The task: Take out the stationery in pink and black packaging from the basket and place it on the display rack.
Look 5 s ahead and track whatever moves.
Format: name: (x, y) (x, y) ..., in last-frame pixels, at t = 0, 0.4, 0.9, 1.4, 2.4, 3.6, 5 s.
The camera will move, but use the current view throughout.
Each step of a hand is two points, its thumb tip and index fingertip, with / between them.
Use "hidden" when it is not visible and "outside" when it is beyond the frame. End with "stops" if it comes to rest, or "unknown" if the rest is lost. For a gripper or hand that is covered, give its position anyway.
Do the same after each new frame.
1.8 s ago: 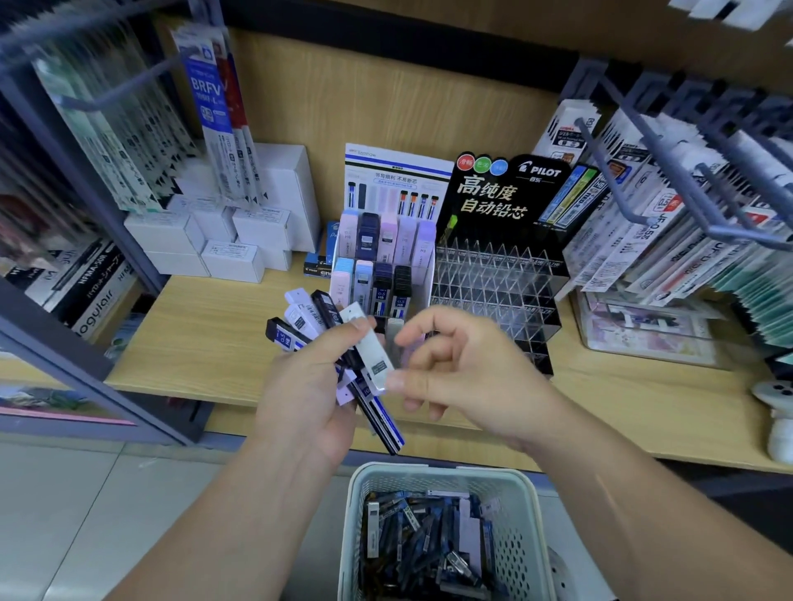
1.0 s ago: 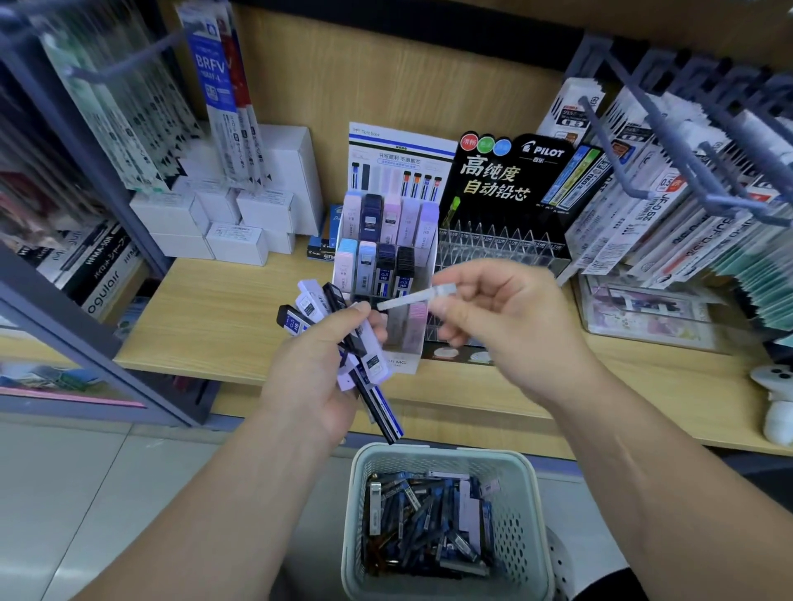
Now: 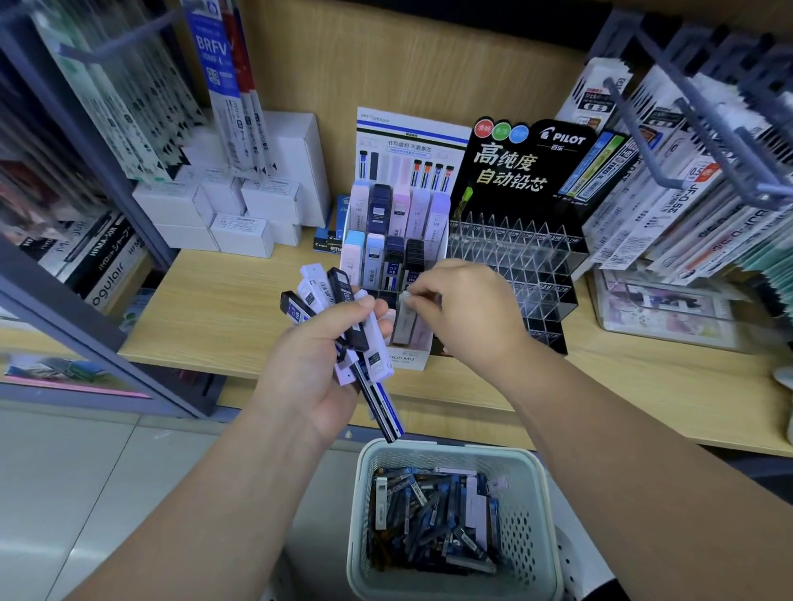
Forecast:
bunch of pencil lead cases: (337, 320) (345, 322) (380, 340) (379, 336) (348, 330) (327, 322) (329, 312)
black striped lead case: (348, 309) (356, 313) (401, 347) (417, 298) (438, 241) (431, 267) (431, 267)
lavender lead case: (374, 342) (378, 347) (408, 387) (402, 378) (376, 359) (371, 347) (419, 209)
black striped lead case: (379, 404) (385, 412) (395, 452) (397, 447) (381, 424) (391, 402) (383, 397)
black striped lead case: (301, 311) (309, 314) (359, 325) (355, 322) (317, 318) (299, 323) (305, 313)
left hand: (374, 302)/(383, 299) (384, 308)/(386, 305) (431, 367)/(438, 340) (425, 356)/(431, 336) (389, 331)/(387, 316) (379, 314)/(371, 301) (378, 296)/(372, 294)
right hand: (407, 295)/(408, 299) (410, 279)/(404, 285) (389, 306)/(400, 302) (441, 275)/(432, 255) (450, 223)/(440, 206) (379, 390)/(381, 348) (424, 184)/(424, 180)

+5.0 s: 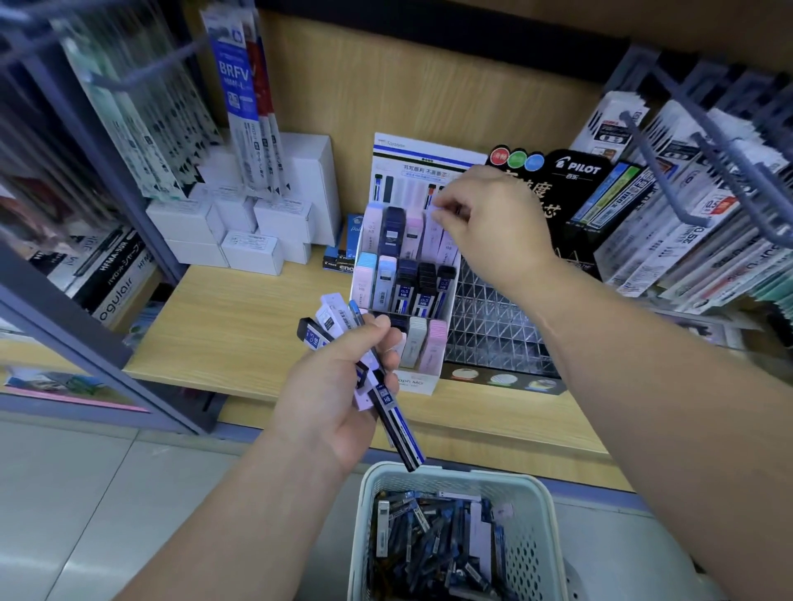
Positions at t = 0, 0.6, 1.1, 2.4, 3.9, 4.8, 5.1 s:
bunch of pencil lead cases: (341, 337) (346, 337) (327, 327) (364, 335) (336, 332) (422, 347) (406, 339)
black striped lead case: (396, 429) (401, 427) (396, 410) (480, 272) (444, 292) stops
blue-capped clear lead tube: hidden hidden hidden (399, 430) (396, 387) (521, 324) (517, 282)
blue-capped clear lead tube: (361, 322) (362, 319) (340, 307) (381, 318) (347, 312) (445, 330) (425, 320)
black striped lead case: (317, 337) (320, 337) (300, 332) (337, 327) (307, 330) (401, 345) (384, 336)
left hand: (391, 322)/(385, 320) (389, 346)/(387, 315) (373, 329)/(367, 310) (404, 354)/(401, 327) (378, 328)/(381, 319) (474, 358)/(467, 344) (455, 350)/(444, 337)
right hand: (437, 209)/(438, 205) (440, 205)/(435, 204) (454, 248)/(442, 254) (471, 277)/(494, 235) (399, 427)/(405, 395) (506, 318)/(509, 284) (509, 267)/(517, 250)

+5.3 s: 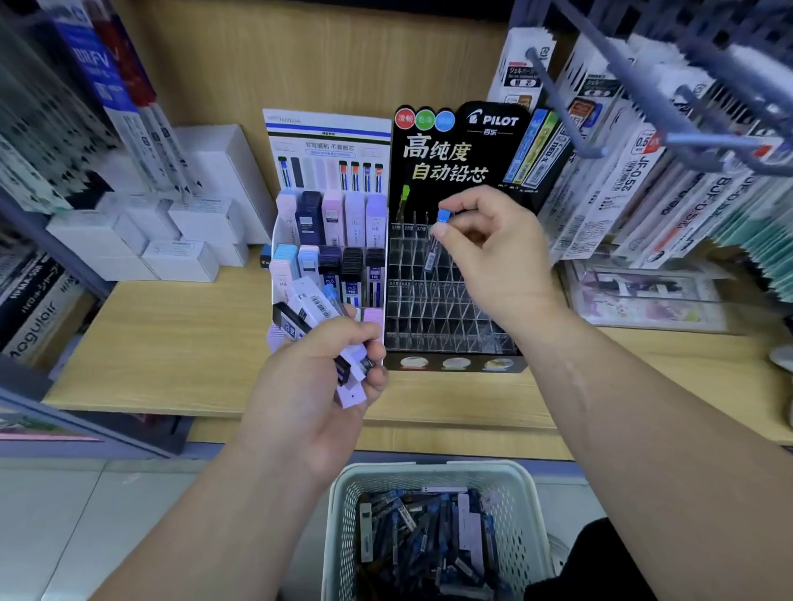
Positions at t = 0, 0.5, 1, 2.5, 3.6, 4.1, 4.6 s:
bunch of pencil lead cases: (320, 325) (307, 331) (325, 328) (330, 327) (362, 355) (303, 345) (303, 335)
blue-capped clear lead tube: (435, 243) (419, 258) hidden (420, 270) stops
blue-capped clear lead tube: (335, 301) (331, 314) (365, 330) (429, 245) (420, 254) stops
purple lead case: hidden hidden (334, 312) (342, 317) (398, 346) (400, 326) (391, 383)
black striped lead case: (294, 323) (281, 329) (297, 329) (308, 328) (347, 343) (281, 338) (285, 331)
left hand: (376, 333)/(375, 325) (357, 341)/(358, 323) (370, 344)/(372, 320) (382, 343)/(378, 329) (416, 388)/(420, 367) (357, 312)/(356, 324) (388, 337)/(359, 338)
right hand: (437, 224)/(441, 212) (419, 253)/(421, 242) (405, 226)/(408, 239) (439, 234)/(429, 222) (394, 321)/(397, 310) (419, 347)/(424, 327) (381, 351)/(368, 319)

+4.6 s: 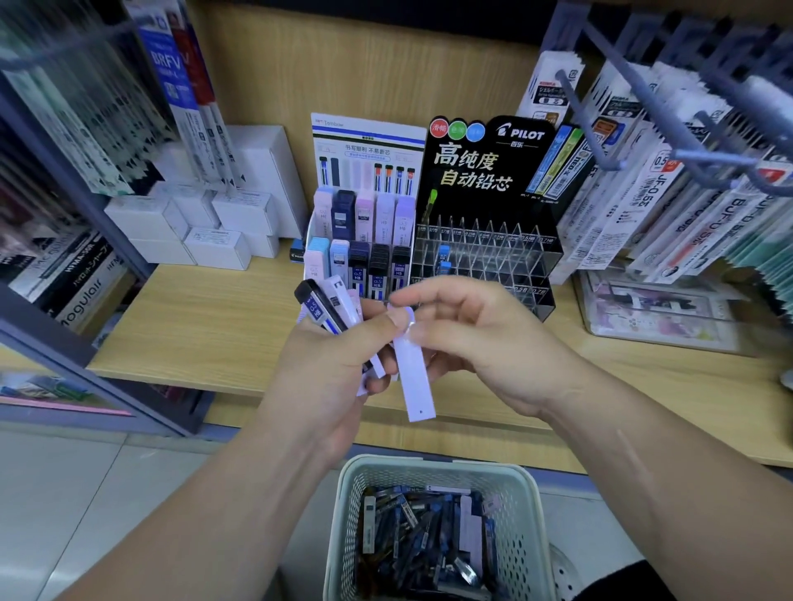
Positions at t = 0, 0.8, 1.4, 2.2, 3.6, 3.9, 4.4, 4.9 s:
bunch of pencil lead cases: (337, 316) (309, 303) (307, 310) (336, 340) (305, 318) (308, 316) (306, 318) (331, 314)
purple lead case: (413, 366) (411, 207) (402, 221) stops
lavender lead case: hidden (329, 295) (331, 295) (398, 264) (384, 215) (384, 215) (382, 221) (378, 219)
pink lead case: hidden hidden (320, 343) (347, 346) (321, 319) (322, 320) (321, 321) (375, 329)
black striped lead case: (321, 311) (277, 291) (265, 291) (315, 317) (268, 292) (269, 294) (271, 292) (318, 311)
left hand: (413, 323)/(386, 322) (326, 250)/(336, 287) (334, 293)/(333, 287) (375, 309)/(386, 306) (329, 279)/(341, 283) (332, 283)/(344, 287) (338, 290)/(344, 289) (388, 324)/(394, 309)
right hand: (405, 337)/(395, 307) (422, 193)/(419, 177) (411, 218)/(413, 203) (430, 235)/(424, 220) (391, 193)/(386, 187) (396, 193)/(387, 185) (386, 206)/(382, 204) (393, 281)/(387, 291)

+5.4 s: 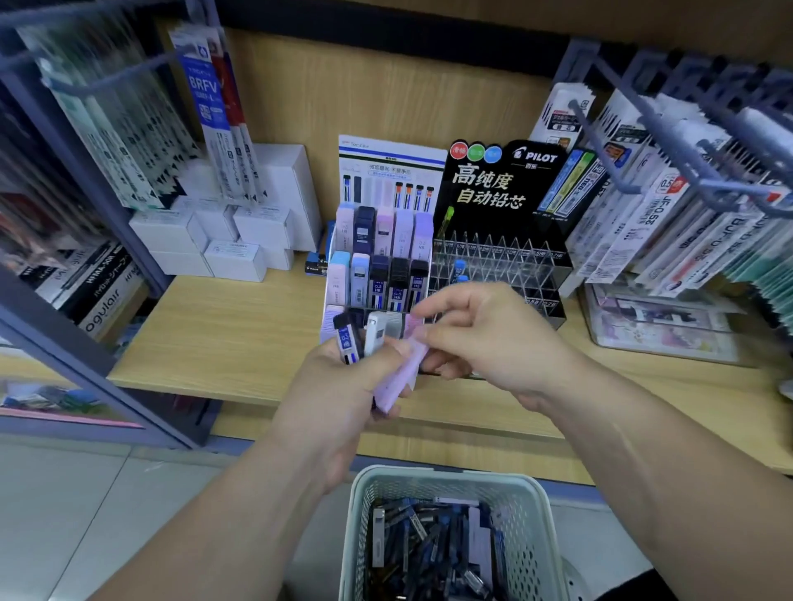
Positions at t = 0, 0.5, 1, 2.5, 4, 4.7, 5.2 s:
bunch of pencil lead cases: (362, 341) (312, 345) (329, 362) hidden hidden hidden hidden
pink lead case: (401, 369) (412, 338) (411, 343) hidden (411, 340) stops
grey-white lead case: (374, 337) (330, 332) (336, 358) (392, 335) stops
black striped lead case: (348, 341) (308, 342) (319, 362) (322, 367) (435, 259) (417, 285) (418, 287)
left hand: (410, 343)/(409, 341) (365, 342)/(356, 346) (343, 325)/(370, 337) (315, 329)/(359, 340) (328, 279)/(327, 274) (338, 315)/(356, 295) (338, 318)/(357, 295)
right hand: (418, 330)/(415, 324) (416, 316)/(413, 314) (406, 336)/(413, 334) (394, 320)/(391, 315) (458, 236)/(454, 225) (430, 263)/(423, 259) (426, 277)/(423, 275)

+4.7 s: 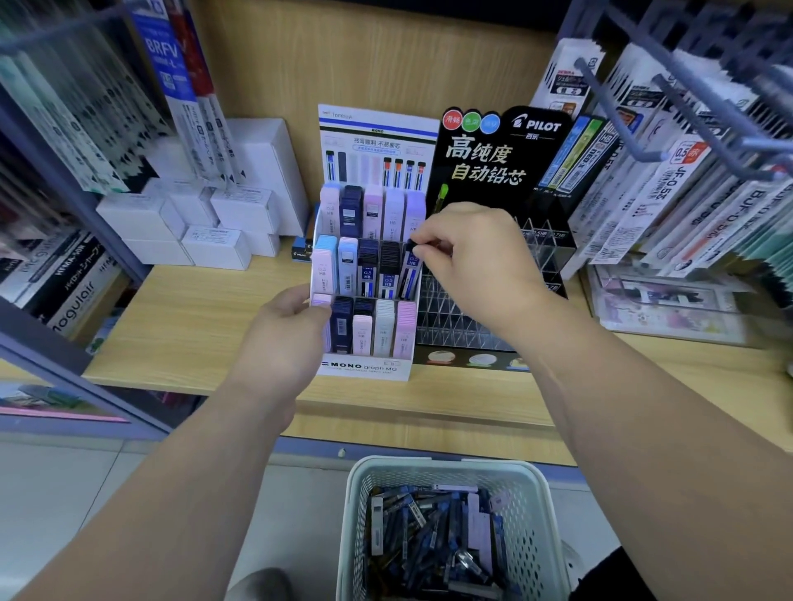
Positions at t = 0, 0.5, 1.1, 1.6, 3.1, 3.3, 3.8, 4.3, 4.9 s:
handful of pale pink lead cases: (478, 527) (478, 527) (478, 527) (478, 527) (460, 507) (457, 510) (444, 511) (441, 498) (477, 515)
left hand: (325, 305)/(343, 283) (325, 309)/(344, 283) (277, 356)/(285, 341) (328, 533)/(324, 526) (352, 530)/(350, 528) (353, 529)/(352, 527) (356, 530)/(357, 526) (358, 529)/(353, 534) (357, 529)/(352, 535)
right hand: (423, 246)/(415, 242) (419, 262)/(416, 260) (454, 352)/(465, 365) (480, 533)/(497, 536) (459, 508)/(458, 512) (469, 502)/(458, 509) (449, 485)/(441, 497) (455, 483)/(438, 492) (480, 488)/(486, 489)

